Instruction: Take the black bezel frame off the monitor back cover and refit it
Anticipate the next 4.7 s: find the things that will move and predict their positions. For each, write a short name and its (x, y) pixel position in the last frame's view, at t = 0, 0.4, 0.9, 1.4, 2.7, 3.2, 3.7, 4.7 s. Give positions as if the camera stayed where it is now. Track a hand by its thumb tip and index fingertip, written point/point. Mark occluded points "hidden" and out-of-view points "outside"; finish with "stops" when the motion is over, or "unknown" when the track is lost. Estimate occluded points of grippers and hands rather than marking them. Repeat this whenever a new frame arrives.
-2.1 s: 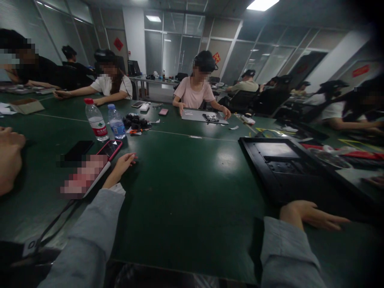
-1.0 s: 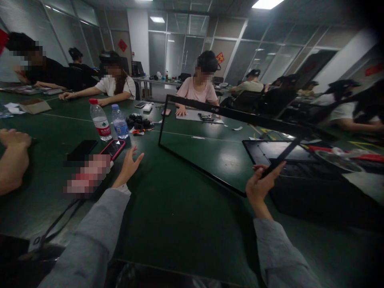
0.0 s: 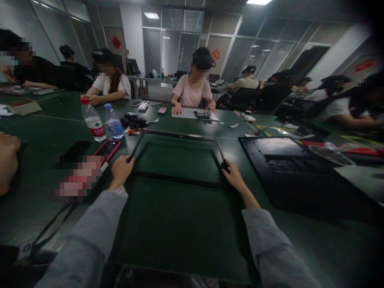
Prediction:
black monitor bezel frame: (179, 157) (177, 158) (177, 158) (177, 157) (178, 149) (181, 130) (178, 122) (186, 150)
black monitor back cover: (292, 168) (292, 168) (292, 168) (292, 168) hidden hidden hidden (186, 154)
left hand: (134, 158)/(131, 156) (134, 160)/(132, 158) (133, 160)/(131, 159) (134, 160)/(133, 159) (149, 166)/(142, 163) (145, 159)/(140, 159) (142, 156)/(137, 157) (152, 170)/(146, 165)

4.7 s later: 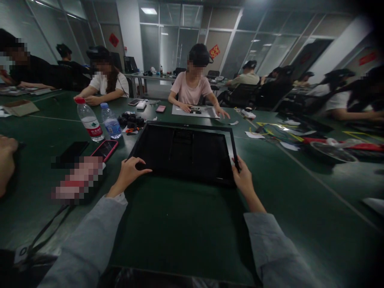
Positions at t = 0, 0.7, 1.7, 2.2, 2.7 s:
left hand: (150, 170)/(144, 165) (151, 174)/(145, 169) (133, 157)/(131, 153) stops
right hand: (231, 165)/(235, 155) (231, 168)/(234, 158) (224, 163)/(227, 156) stops

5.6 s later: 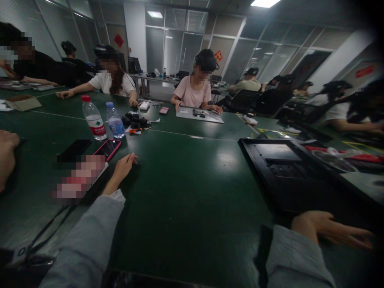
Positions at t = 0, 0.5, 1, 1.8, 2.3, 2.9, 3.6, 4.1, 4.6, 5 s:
black monitor bezel frame: hidden hidden (225, 146) (178, 157) (179, 159) (180, 161) (182, 161) (184, 153) (193, 143) (192, 140)
black monitor back cover: (294, 173) (294, 173) (294, 173) (294, 173) (294, 173) (294, 173) (294, 173) (254, 162) (226, 155) (209, 151)
left hand: (134, 154)/(137, 158) (134, 155)/(138, 159) (137, 155)/(135, 152) (132, 158)/(132, 157) (134, 161)/(132, 158) (136, 161)/(133, 158) (152, 180)/(150, 169) (153, 171)/(147, 168) (151, 167)/(147, 164) (151, 165)/(147, 162)

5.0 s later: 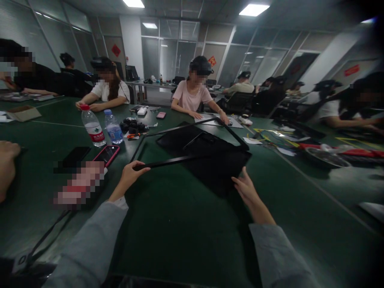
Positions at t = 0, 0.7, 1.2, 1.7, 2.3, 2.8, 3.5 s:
black monitor bezel frame: (187, 142) (185, 154) (185, 155) stops
black monitor back cover: (205, 152) (185, 156) stops
left hand: (149, 169)/(145, 166) (152, 175)/(149, 170) (153, 178)/(151, 173) (141, 161)/(137, 157) stops
right hand: (230, 176)/(242, 167) (231, 171)/(234, 162) (231, 175)/(234, 166) (231, 172)/(232, 165) stops

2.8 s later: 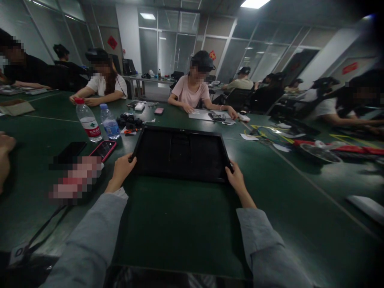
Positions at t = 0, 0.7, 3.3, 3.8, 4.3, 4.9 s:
black monitor bezel frame: (182, 153) (182, 153) hidden (247, 142) (192, 149) (179, 158)
black monitor back cover: (182, 154) (182, 153) (288, 167) stops

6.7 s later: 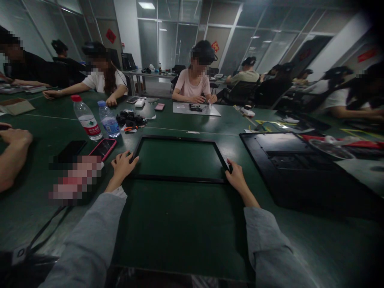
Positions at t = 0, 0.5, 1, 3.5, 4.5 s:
left hand: (138, 157)/(137, 155) (135, 157)/(134, 152) (135, 157)/(134, 152) (134, 158)/(134, 152) (151, 178)/(152, 165)

